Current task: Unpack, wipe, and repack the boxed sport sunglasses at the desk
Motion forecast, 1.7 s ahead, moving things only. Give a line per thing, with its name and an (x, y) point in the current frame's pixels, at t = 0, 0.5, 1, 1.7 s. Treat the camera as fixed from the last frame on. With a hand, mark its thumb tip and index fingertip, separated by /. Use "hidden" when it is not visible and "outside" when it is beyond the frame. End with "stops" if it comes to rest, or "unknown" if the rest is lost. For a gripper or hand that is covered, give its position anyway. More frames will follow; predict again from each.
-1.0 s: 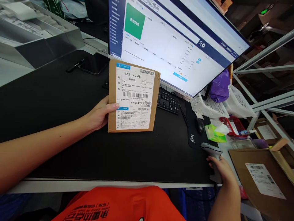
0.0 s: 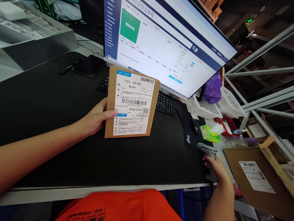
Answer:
brown cardboard shipping box: (132, 103) (131, 104) (132, 103) (132, 109)

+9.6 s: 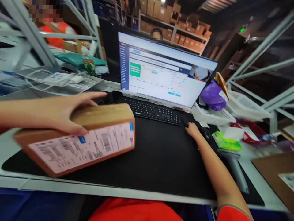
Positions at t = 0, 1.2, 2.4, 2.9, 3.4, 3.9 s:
brown cardboard shipping box: hidden (118, 138) (121, 136) (122, 134) (122, 130) (124, 133)
black utility knife: (185, 122) (103, 118) (148, 115) (154, 117) (165, 140) (172, 113)
right hand: (184, 126)/(185, 124) (130, 119)/(130, 124) (137, 126)/(138, 118) (141, 123)/(141, 117) (169, 138)/(160, 136) (169, 115)/(163, 117)

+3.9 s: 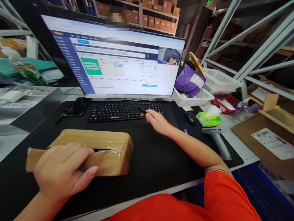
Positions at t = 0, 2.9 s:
brown cardboard shipping box: (90, 152) (59, 177)
black utility knife: (144, 112) (169, 117)
left hand: (95, 163)/(92, 155) (43, 186)/(61, 162)
right hand: (145, 112)/(141, 115) (62, 176)/(61, 146)

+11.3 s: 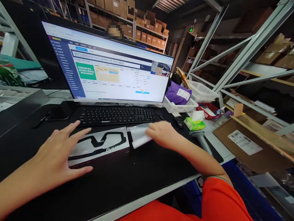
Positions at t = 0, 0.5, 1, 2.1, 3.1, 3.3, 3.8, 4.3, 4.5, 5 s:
silver product box with black outline graphic: (97, 145) (92, 149) (72, 144) (77, 152) outside outside outside outside outside outside
frosted plastic pouch with label: (140, 134) (145, 148) (150, 158) hidden hidden hidden hidden hidden hidden hidden
left hand: (88, 163)/(86, 133) (76, 161)/(67, 135) (49, 170)/(35, 142) (29, 181)/(31, 196) outside (1, 154)/outside (23, 154)/(3, 144) (31, 155)/(19, 142) (37, 154)/(26, 141) (43, 155)/(35, 141)
right hand: (150, 134)/(150, 137) (159, 179)/(155, 165) (144, 152)/(139, 140) (119, 133)/(109, 144) outside outside outside outside outside outside

